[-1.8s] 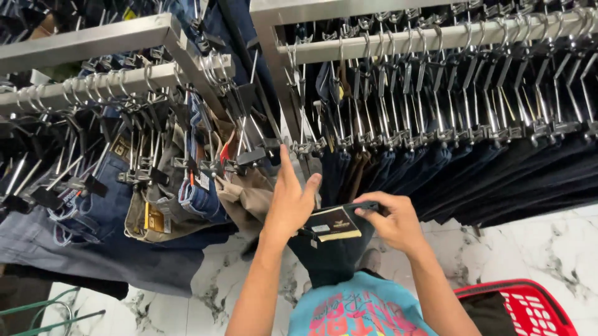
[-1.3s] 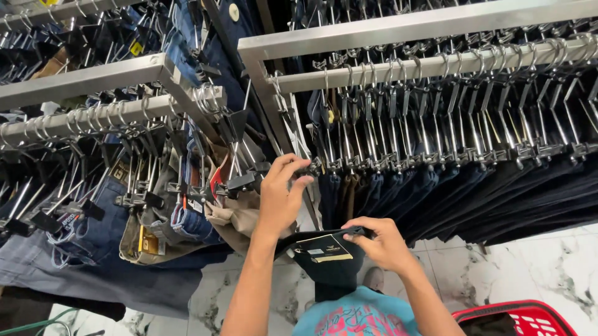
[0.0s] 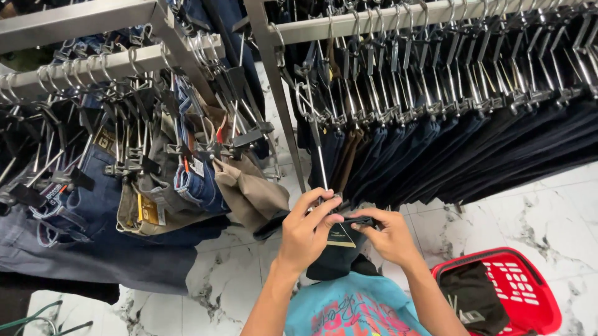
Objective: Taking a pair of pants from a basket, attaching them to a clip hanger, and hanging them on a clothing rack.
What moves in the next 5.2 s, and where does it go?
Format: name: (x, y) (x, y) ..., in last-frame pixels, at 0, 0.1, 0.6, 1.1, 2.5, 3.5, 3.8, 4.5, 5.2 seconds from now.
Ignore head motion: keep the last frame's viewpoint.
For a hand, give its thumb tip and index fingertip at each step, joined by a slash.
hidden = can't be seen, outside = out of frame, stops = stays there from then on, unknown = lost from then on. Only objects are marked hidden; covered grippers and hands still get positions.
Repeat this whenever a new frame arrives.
dark pants with tags: (335, 252) (334, 256) (353, 285) (418, 327) outside (431, 251) (414, 235) (386, 246) (389, 276)
metal and black clip hanger: (318, 149) (318, 154) (320, 184) (399, 275) (511, 309) (431, 196) (434, 187) (447, 225) (468, 237)
left hand: (342, 214)/(341, 198) (342, 224)/(341, 208) (353, 254)/(356, 239) (393, 279)/(399, 254) (500, 306)/(516, 290) (361, 195)/(356, 186) (334, 188)/(357, 181) (364, 212)/(378, 206) (367, 233)/(371, 231)
right hand: (353, 224)/(350, 218) (355, 227)/(353, 222) (369, 257)/(366, 251) (423, 295)/(423, 291) (503, 309)/(506, 293) (533, 223)/(535, 213) (504, 205)/(498, 204) (399, 208)/(382, 189) (396, 235)/(392, 216)

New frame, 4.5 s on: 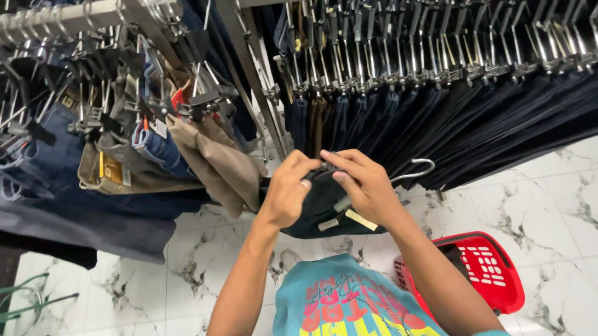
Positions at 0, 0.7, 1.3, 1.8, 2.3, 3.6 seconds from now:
dark pants with tags: (325, 205) (324, 233) (350, 237) (334, 216) (286, 176) (276, 104)
metal and black clip hanger: (378, 185) (395, 194) (401, 228) (365, 190) (306, 150) (275, 48)
left hand: (306, 173)/(322, 169) (309, 194)/(312, 192) (337, 211)/(340, 200) (296, 159)/(295, 147) (263, 95)/(259, 96) (254, 96)/(258, 86)
right hand: (338, 169)/(324, 151) (331, 194)/(329, 176) (359, 253)/(366, 225) (368, 197)/(373, 207) (307, 154)/(306, 148) (268, 33)/(279, 30)

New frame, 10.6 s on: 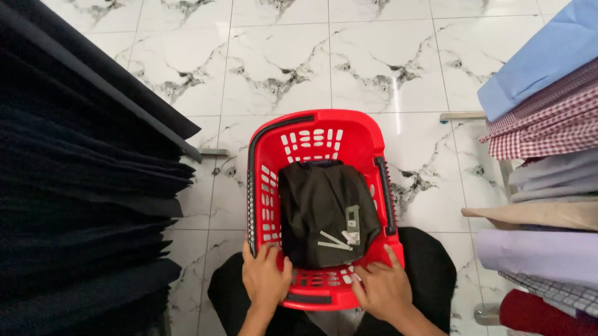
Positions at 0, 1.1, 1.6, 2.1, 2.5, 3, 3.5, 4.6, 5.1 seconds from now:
olive green pants: (329, 213) (314, 205) (314, 205) (313, 201) (317, 202) (314, 211) (308, 247) hidden hidden
left hand: (286, 255)/(277, 245) (277, 241)/(269, 235) (276, 242)/(267, 234) (277, 243)/(268, 235) (278, 242)/(271, 235) (291, 242)/(272, 229) (305, 244)/(291, 212) unknown
right hand: (353, 277)/(358, 273) (333, 250)/(308, 220) (322, 249)/(305, 225) (316, 240)/(309, 231) (324, 241)/(303, 237) (330, 191)/(332, 175) (300, 209)/(312, 187) unknown

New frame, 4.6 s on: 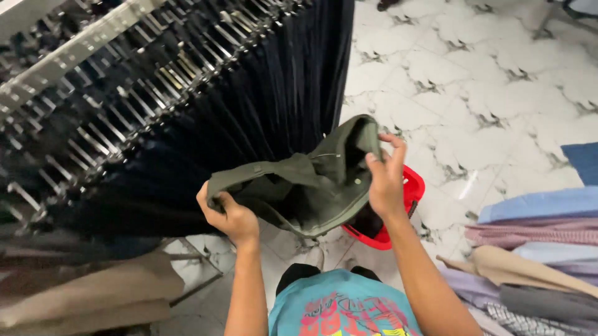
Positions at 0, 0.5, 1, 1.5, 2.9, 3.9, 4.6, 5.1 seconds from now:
olive green pants: (299, 189) (275, 207) (251, 221) (231, 210) (212, 183) (247, 202) (253, 191) (246, 203)
left hand: (218, 189)/(225, 181) (156, 216)/(147, 210) (151, 231)/(161, 227) (138, 206)/(150, 205) (132, 197)/(130, 201) (203, 215)/(202, 210) (227, 196)/(229, 179) (197, 178)/(204, 178)
right hand: (370, 158)/(375, 144) (359, 148)/(347, 136) (308, 154)/(305, 162) (280, 148)/(278, 149) (273, 139)/(269, 144) (270, 146)/(267, 151) (242, 137)/(239, 128) (250, 183)/(250, 148)

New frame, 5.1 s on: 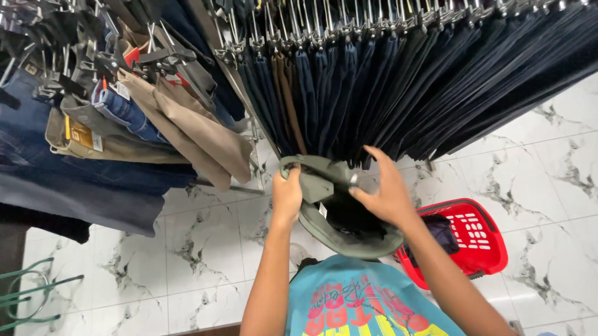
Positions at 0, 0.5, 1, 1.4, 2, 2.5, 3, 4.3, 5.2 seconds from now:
olive green pants: (338, 210) (331, 200) (330, 189) (332, 193) (318, 187) (317, 207) (342, 215) (292, 191) (318, 202)
left hand: (297, 168)/(298, 165) (307, 195)/(284, 177) (292, 185)/(283, 179) (286, 183)/(292, 192) (260, 192)/(261, 192) (266, 195)/(263, 197) (320, 203)/(314, 200) (261, 167)/(256, 140) (264, 202)/(242, 183)
right hand: (352, 193)/(363, 154) (362, 188)/(360, 183) (363, 169)/(364, 169) (369, 172)/(374, 175) (384, 163)/(378, 164) (357, 186)/(359, 188) (342, 177)/(351, 185) (316, 219)/(320, 202) (391, 156)/(383, 161)

